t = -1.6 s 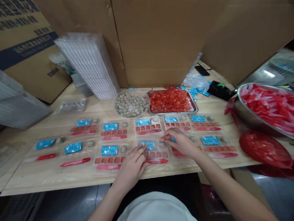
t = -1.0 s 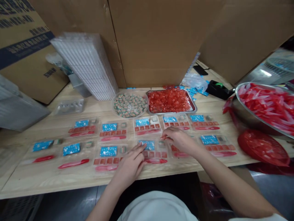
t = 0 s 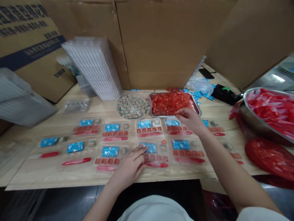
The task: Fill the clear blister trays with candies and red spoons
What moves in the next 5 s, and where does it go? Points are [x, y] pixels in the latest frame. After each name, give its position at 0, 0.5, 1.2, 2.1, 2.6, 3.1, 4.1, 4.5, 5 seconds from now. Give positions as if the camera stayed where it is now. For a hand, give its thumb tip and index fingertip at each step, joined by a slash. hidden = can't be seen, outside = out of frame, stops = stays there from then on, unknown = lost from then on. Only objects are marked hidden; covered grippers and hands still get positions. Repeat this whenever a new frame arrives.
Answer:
red wrapped square candy: [177, 115] [158, 145] [150, 151] [157, 146] [160, 144] stops
left hand: [143, 165]/[144, 167] [143, 165]/[144, 166] [148, 151]/[148, 146] [149, 164]/[154, 164] [150, 165]/[155, 163] [149, 165]/[154, 164] [149, 165]/[154, 164] [149, 165]/[153, 164] [149, 164]/[155, 161]
right hand: [176, 116]/[174, 115] [161, 148]/[159, 150] [155, 155]/[151, 142] [164, 144]/[159, 138] [177, 114]/[175, 113] [174, 112]/[172, 111] [157, 144]/[151, 142] [155, 145]/[150, 145] [155, 141]/[152, 141]

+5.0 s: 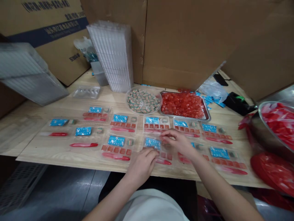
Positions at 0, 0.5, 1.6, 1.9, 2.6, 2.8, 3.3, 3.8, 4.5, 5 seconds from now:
red wrapped square candy: [161, 136] [160, 144] [150, 137] stops
red wrapped square candy: hidden hidden [188, 112] [171, 125] [160, 138] [161, 140] [152, 137] [154, 138] [155, 137] [152, 137]
left hand: [156, 158]/[161, 156] [162, 145]/[159, 148] [154, 159]/[160, 158] [164, 137]/[164, 127] [162, 137]/[161, 137] [160, 139]/[161, 144] [151, 159]/[154, 162] [151, 160]/[154, 162] [150, 161]/[153, 163] [153, 141]/[155, 137]
right hand: [164, 137]/[161, 137] [163, 150]/[159, 143] [187, 113]/[186, 111] [173, 127]/[171, 124] [163, 142]/[157, 134] [165, 141]/[160, 136] [154, 139]/[150, 136] [157, 139]/[155, 139] [195, 144]/[194, 145] [166, 145]/[164, 143]

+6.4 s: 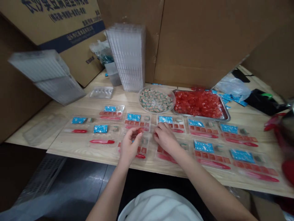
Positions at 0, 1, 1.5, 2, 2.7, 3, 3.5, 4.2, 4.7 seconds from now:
red wrapped square candy: [139, 131] [152, 132] [153, 130] [158, 134] [165, 136] [169, 137] [172, 143] [170, 134] hidden
left hand: [141, 134]/[140, 129] [152, 134]/[154, 131] [153, 133]/[155, 131] [159, 138]/[159, 135] [167, 139]/[166, 138] [169, 140]/[170, 136] [166, 145]/[170, 143] [165, 153]/[167, 145] [162, 157]/[169, 156]
right hand: [156, 134]/[155, 135] [176, 138]/[177, 141] [175, 143]/[174, 143] [173, 145]/[169, 142] [182, 147]/[179, 146] [178, 147]/[177, 142] [172, 146]/[173, 139] [171, 136]/[167, 133] [168, 132]/[166, 134]

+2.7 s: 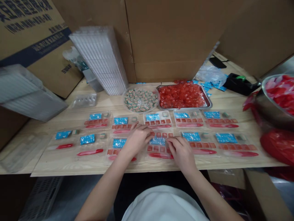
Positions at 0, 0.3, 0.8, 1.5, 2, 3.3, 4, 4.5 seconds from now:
red wrapped square candy: [152, 134] [153, 135] [157, 140] [155, 131] hidden [151, 134] [157, 136] [161, 140]
left hand: [153, 137]/[153, 136] [154, 137]/[154, 134] [152, 143]/[154, 141] [152, 152]/[153, 143] [152, 156]/[158, 152] [151, 138]/[152, 135] [156, 138]/[153, 136] [157, 143]/[158, 141]
right hand: [168, 142]/[166, 141] [163, 143]/[163, 137] [157, 143]/[158, 136] [156, 134]/[152, 131] [154, 130]/[152, 132] [155, 133]/[152, 131] [159, 138]/[155, 135] [164, 142]/[161, 140]

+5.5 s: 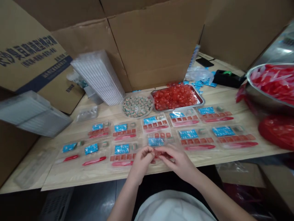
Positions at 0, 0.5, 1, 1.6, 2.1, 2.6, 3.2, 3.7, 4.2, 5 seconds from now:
red wrapped square candy: [155, 151] [154, 145] [153, 142] [152, 138] stops
left hand: [156, 153]/[155, 156] [154, 145]/[155, 147] [153, 157]/[158, 155] [157, 156]/[162, 154] stops
right hand: [161, 155]/[156, 150] [157, 147]/[153, 144] [149, 134]/[150, 136] [169, 143]/[167, 141] [163, 147]/[161, 142] [167, 149]/[165, 144] [169, 149]/[168, 142] [169, 149]/[169, 141] [171, 148]/[169, 144] [169, 151]/[166, 146]

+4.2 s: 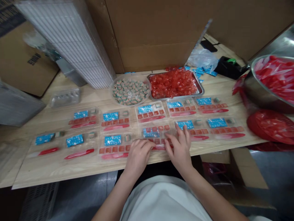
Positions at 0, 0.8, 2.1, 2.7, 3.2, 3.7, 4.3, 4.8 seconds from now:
right hand: [168, 140]/[166, 136] [166, 143]/[163, 138] [161, 148]/[159, 141] [165, 144]/[164, 144] [163, 145]/[161, 143] [161, 148]/[155, 144] [166, 144]/[166, 145] [157, 144]/[156, 145]

